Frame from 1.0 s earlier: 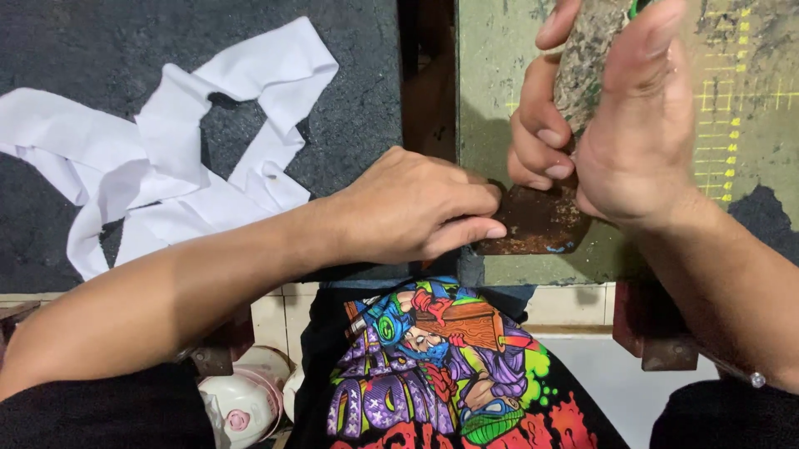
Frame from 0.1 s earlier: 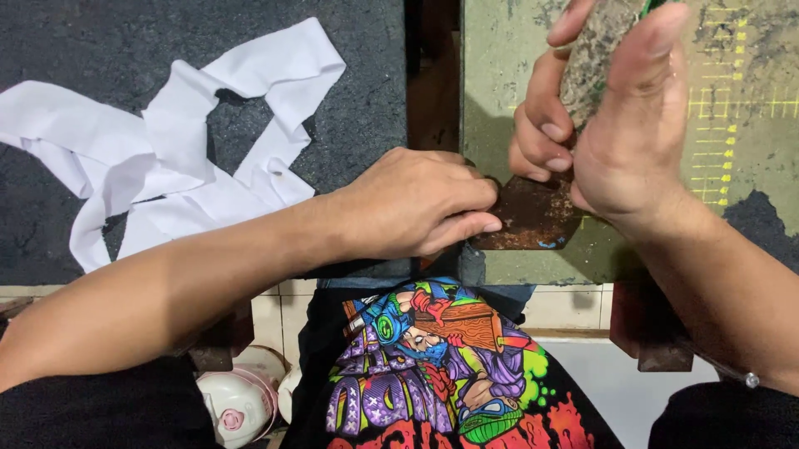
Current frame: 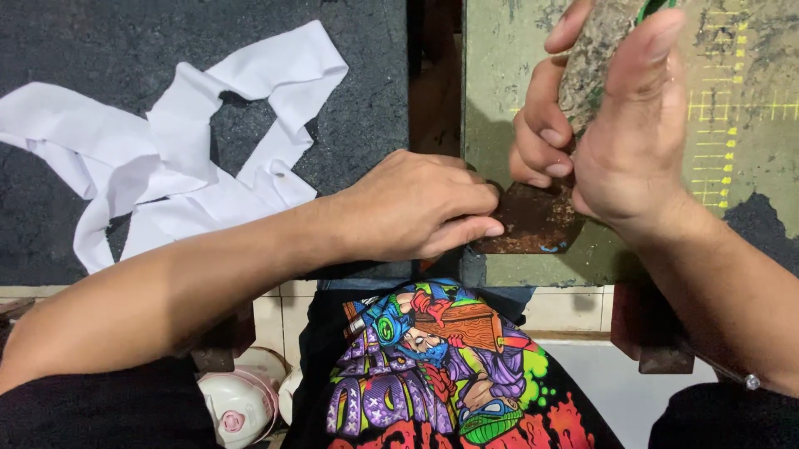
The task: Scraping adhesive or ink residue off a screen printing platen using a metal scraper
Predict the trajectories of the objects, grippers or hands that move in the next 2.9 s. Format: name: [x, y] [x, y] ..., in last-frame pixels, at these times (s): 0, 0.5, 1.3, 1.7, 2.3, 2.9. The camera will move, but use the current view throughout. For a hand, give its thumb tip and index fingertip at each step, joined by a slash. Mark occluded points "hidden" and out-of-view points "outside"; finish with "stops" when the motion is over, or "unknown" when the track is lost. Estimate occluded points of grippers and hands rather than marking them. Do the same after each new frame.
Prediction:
rusty metal scraper with crusted handle: [576, 125] [575, 115] [578, 113] [562, 107] stops
left hand: [499, 229]/[466, 214] [493, 216]/[460, 207] [493, 212]/[457, 205] [487, 213]/[448, 205] [490, 213]/[452, 205] [491, 228]/[450, 218]
right hand: [673, 34]/[561, 45] [675, 19]/[558, 20] [699, 1]/[568, 13] [660, 1]/[549, 15] outside/[552, 11] [630, 13]/[537, 37]

